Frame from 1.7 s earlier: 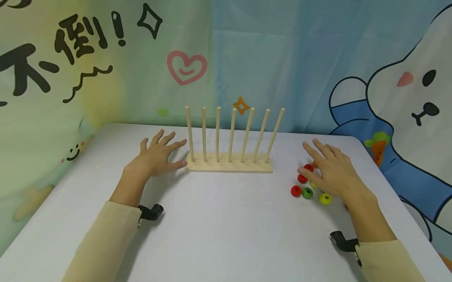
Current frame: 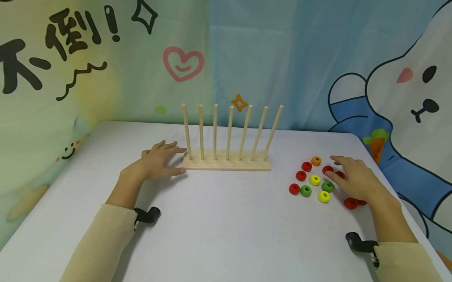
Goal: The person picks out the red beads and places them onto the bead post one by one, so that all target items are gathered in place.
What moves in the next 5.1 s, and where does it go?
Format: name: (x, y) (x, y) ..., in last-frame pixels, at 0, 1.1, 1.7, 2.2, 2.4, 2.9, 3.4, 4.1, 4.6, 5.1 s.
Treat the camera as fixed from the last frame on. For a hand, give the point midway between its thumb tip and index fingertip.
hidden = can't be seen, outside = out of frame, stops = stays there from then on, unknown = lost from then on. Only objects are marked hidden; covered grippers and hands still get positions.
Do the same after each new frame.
red wooden bead: (328, 170) (328, 170) (328, 171) (330, 166) (332, 165) (336, 158) (329, 156) (318, 152) (308, 147) (298, 145)
right hand: (330, 166) (330, 172) (330, 171) (330, 167) (331, 166) (334, 160) (329, 156) (317, 152) (308, 149) (300, 146)

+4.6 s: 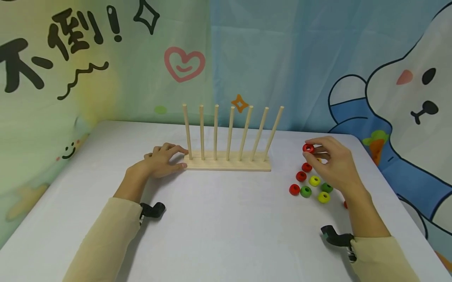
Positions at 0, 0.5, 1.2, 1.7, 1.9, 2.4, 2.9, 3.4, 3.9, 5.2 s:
red wooden bead: (308, 148) (299, 145) (285, 145) (275, 143) (271, 143) (259, 142) (249, 141) (240, 140) (224, 140) (200, 122)
right hand: (308, 149) (300, 147) (285, 146) (277, 146) (272, 145) (261, 144) (251, 143) (242, 143) (225, 143) (203, 125)

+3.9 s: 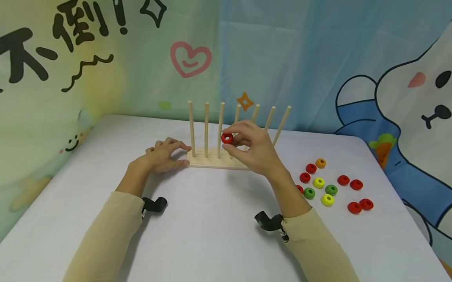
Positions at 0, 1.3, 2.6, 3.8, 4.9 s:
red wooden bead: (227, 138) (204, 119) (191, 99) (193, 154) (193, 154)
right hand: (230, 141) (207, 123) (193, 103) (202, 117) (232, 146)

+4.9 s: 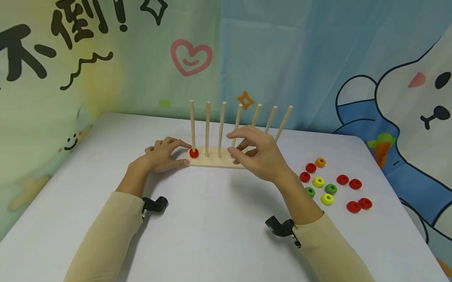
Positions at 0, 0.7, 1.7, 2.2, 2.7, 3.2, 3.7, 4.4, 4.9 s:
right hand: (234, 146) (252, 150) (269, 154) (280, 155) (295, 151) (316, 155) (326, 158) (341, 162) (344, 166)

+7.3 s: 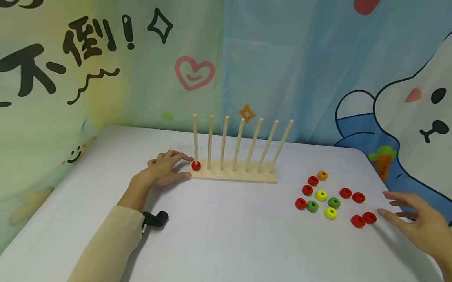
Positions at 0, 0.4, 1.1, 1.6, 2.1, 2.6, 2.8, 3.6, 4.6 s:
red wooden bead: (369, 218) (369, 218) (369, 218) (370, 217) (372, 216) (375, 208) (375, 204) (359, 191) (344, 179)
right hand: (381, 201) (378, 204) (368, 209) (370, 216) (371, 215) (371, 207) (368, 204) (357, 191) (339, 178)

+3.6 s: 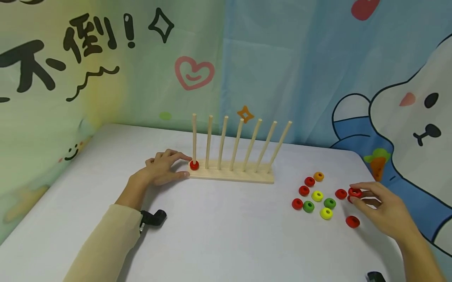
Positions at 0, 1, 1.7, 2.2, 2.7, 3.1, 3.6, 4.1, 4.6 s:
red wooden bead: (355, 192) (339, 179) (317, 171) (301, 170) (288, 170) (279, 167) (265, 162) (254, 163) (241, 160)
right hand: (353, 192) (336, 179) (316, 172) (301, 171) (289, 170) (279, 168) (266, 163) (254, 164) (243, 162)

